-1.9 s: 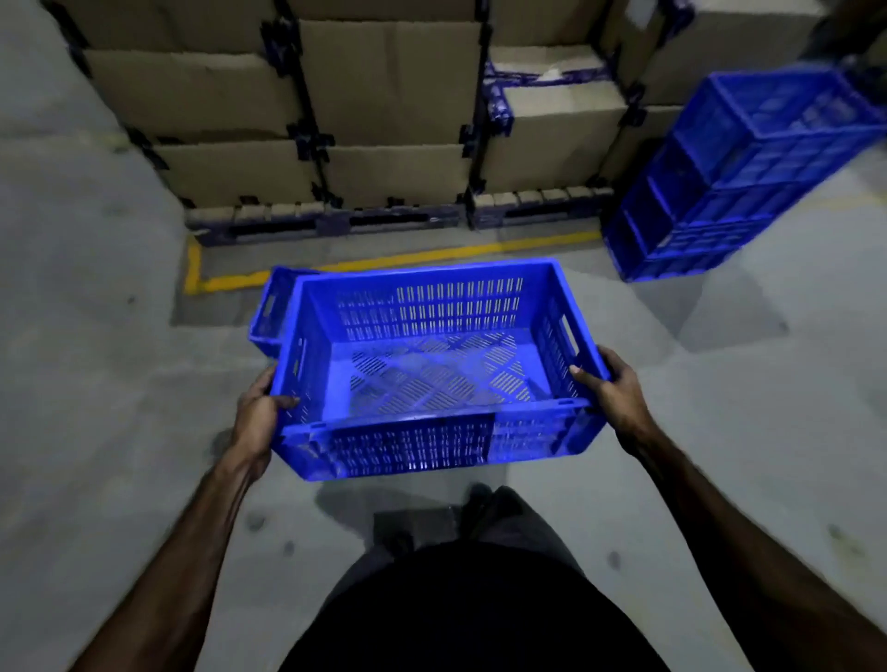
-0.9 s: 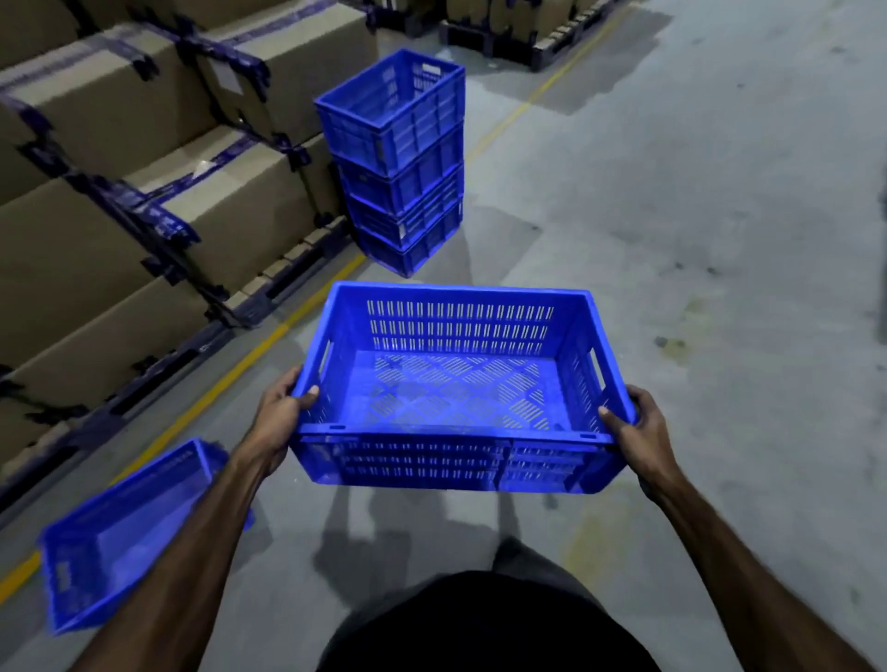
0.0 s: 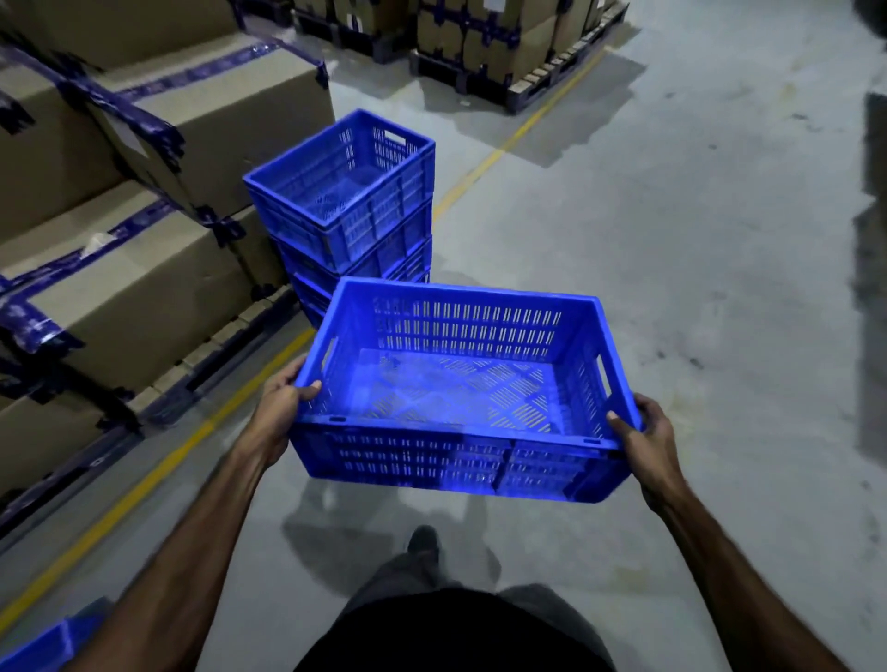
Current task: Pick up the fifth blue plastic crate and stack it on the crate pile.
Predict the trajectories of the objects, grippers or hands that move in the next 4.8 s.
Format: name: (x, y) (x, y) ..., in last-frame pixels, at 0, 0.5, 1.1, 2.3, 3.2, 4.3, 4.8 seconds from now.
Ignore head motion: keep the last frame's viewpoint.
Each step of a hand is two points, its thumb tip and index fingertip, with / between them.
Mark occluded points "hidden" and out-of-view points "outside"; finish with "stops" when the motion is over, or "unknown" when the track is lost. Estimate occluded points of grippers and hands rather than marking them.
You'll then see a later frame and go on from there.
blue plastic crate with lattice bottom: (464, 388) (449, 236) (412, 109) (345, 104) (357, 93) stops
left hand: (320, 389)/(325, 353) (333, 246)/(326, 219) (322, 140)/(309, 113) (273, 137)/(264, 140) (296, 143)/(295, 158) (316, 141)/(317, 155) (315, 140)/(317, 153)
right hand: (612, 414)/(619, 398) (575, 230)/(575, 223) (503, 83)/(499, 78) (424, 87)/(422, 82) (429, 76)/(424, 79) (425, 69)/(425, 70) (427, 78)/(429, 80)

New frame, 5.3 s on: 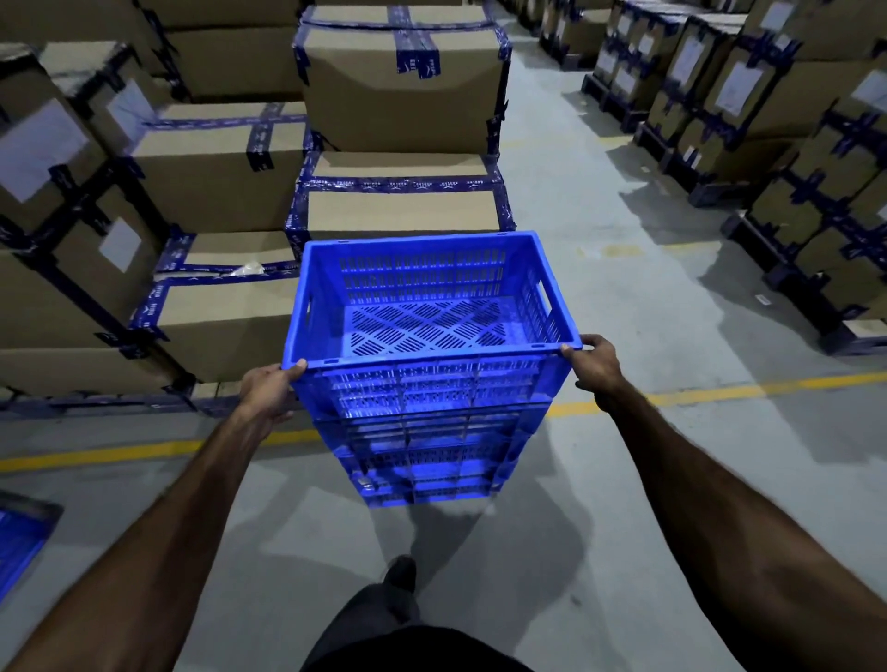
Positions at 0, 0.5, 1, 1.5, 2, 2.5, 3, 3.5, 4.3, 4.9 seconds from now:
left hand: (307, 359)/(305, 371) (305, 362)/(306, 368) (307, 361)/(303, 374) (342, 296)/(321, 280) (435, 237)/(408, 248) (449, 241)/(408, 248) (448, 237)/(408, 248) (345, 275)/(330, 249) (314, 316)/(305, 303) (315, 316)/(303, 303)
right hand: (564, 345)/(572, 343) (564, 345)/(571, 345) (564, 345)/(570, 345) (462, 331)/(475, 325) (402, 339)/(427, 356) (399, 350)/(439, 349) (399, 349)/(440, 350) (481, 291)/(489, 290) (543, 309)/(557, 315) (543, 307)/(557, 312)

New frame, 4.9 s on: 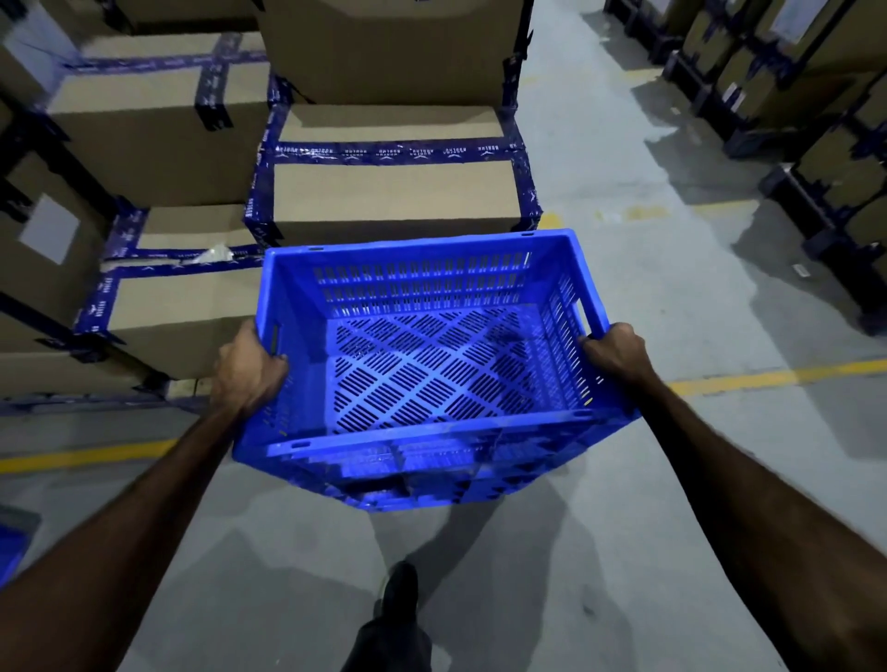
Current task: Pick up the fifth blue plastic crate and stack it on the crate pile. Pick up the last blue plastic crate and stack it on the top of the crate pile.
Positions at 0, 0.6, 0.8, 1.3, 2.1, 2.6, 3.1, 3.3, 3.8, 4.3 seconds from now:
blue plastic crate with lattice bottom: (430, 353) (430, 350) (430, 347) (431, 331) stops
left hand: (281, 358)/(265, 338) (289, 342)/(268, 335) (280, 374)/(256, 360) (305, 628)/(284, 568) outside unknown
right hand: (584, 341)/(601, 347) (591, 344)/(607, 342) (626, 383)/(646, 364) (631, 561)/(646, 504) outside outside outside outside outside outside

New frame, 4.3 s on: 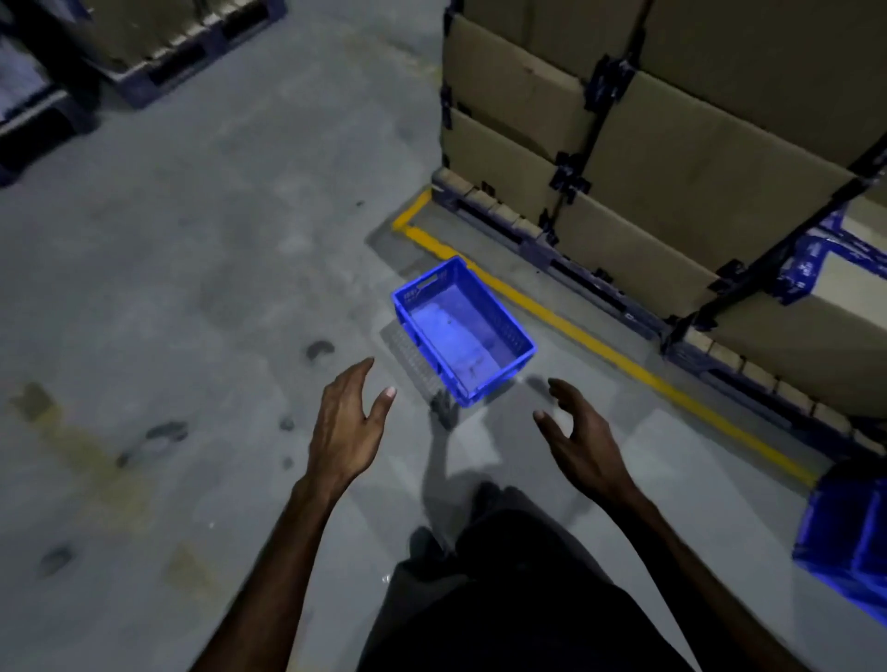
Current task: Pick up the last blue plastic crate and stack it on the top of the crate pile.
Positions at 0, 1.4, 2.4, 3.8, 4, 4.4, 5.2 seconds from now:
blue plastic crate with solid bottom: (463, 330) (463, 330) (433, 347) (560, 454) (591, 497) (745, 594) outside
left hand: (387, 389)/(367, 360) (404, 289)/(400, 281) (377, 261)/(386, 260) (511, 304)/(526, 304) (563, 344)/(581, 344) (772, 416)/(791, 414) outside
right hand: (538, 413)/(554, 382) (481, 374)/(492, 383) (489, 383)/(488, 379) (532, 652)/(556, 635) outside outside outside

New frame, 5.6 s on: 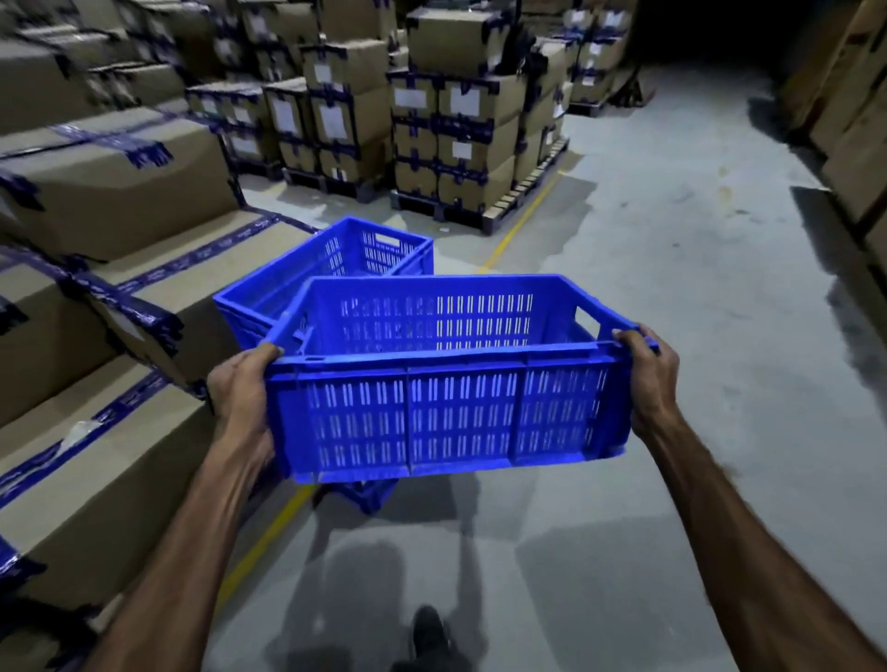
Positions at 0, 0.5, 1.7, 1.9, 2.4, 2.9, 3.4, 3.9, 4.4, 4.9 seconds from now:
blue plastic crate with solid bottom: (446, 377) (474, 273) (470, 192) (442, 192) (351, 192) (332, 217) (343, 214) (330, 229) stops
left hand: (281, 347)/(278, 356) (323, 251)/(324, 254) (396, 172)/(403, 175) (366, 179)/(367, 183) (277, 227)/(283, 215) (257, 267)/(251, 249) (282, 251)/(270, 252) (289, 324)/(282, 315) (303, 320)/(300, 325) (307, 320)/(305, 325)
right hand: (616, 335)/(611, 336) (597, 169)/(598, 186) (556, 115)/(557, 116) (526, 118)/(525, 117) (440, 151)/(431, 144) (411, 175)/(404, 170) (423, 187)/(416, 180) (426, 220)/(428, 228) stops

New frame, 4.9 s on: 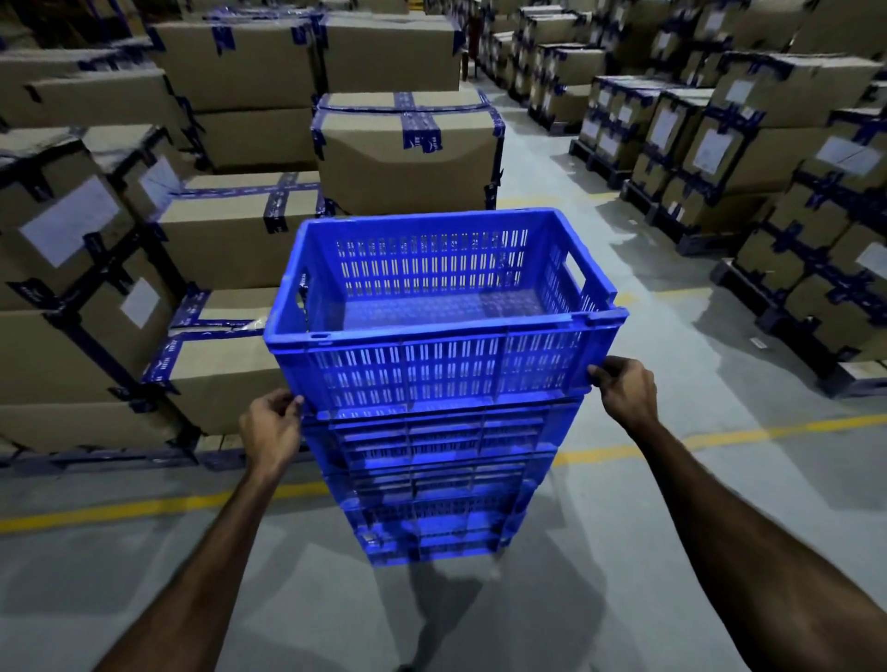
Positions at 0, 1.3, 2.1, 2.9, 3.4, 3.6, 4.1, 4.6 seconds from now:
left hand: (299, 399)/(299, 400) (306, 408)/(305, 410) (307, 409)/(306, 411) (235, 379)/(247, 382) (402, 241)/(394, 238) (419, 221)/(409, 213) (448, 216)/(413, 232) (447, 218)/(410, 230)
right hand: (592, 368)/(592, 375) (575, 385)/(580, 383) (573, 387)/(580, 384) (609, 367)/(601, 369) (416, 316)/(426, 323) (384, 317)/(409, 329) (371, 324)/(433, 336) (369, 319)/(432, 331)

